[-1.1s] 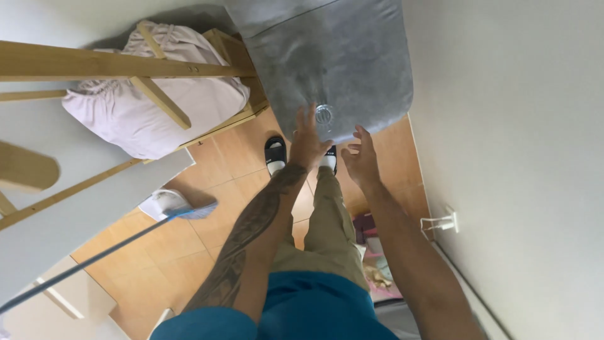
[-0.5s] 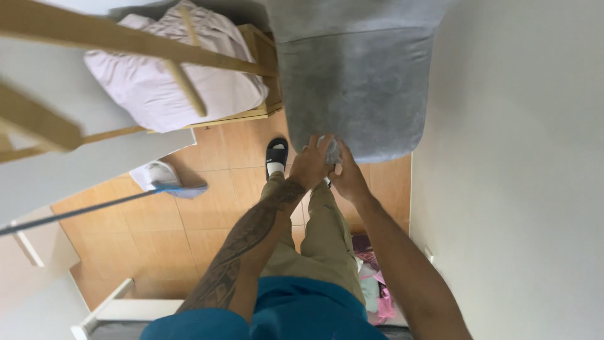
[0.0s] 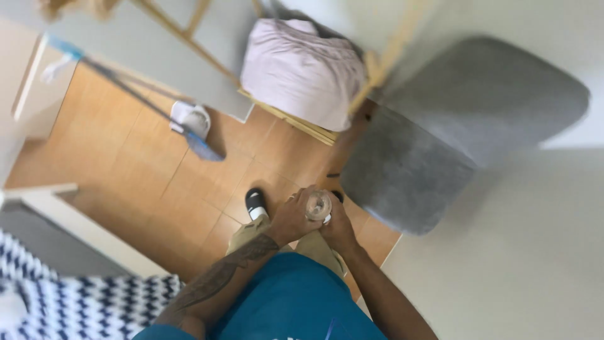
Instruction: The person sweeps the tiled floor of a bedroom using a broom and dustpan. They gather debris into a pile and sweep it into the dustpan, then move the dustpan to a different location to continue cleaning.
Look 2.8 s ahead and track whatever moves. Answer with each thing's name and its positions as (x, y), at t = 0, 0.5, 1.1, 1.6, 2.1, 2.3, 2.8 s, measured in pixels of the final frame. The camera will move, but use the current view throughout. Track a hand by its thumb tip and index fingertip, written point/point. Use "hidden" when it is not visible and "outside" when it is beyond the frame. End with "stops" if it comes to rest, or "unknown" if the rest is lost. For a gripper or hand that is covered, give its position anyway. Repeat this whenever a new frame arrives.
clear drinking glass: (318, 205) (145, 221) outside outside outside outside outside
left hand: (322, 221)/(315, 185) (154, 233)/(138, 207) (14, 246)/outside outside outside outside outside
right hand: (314, 217)/(323, 191) (158, 230)/(152, 200) (21, 246)/outside outside outside outside outside

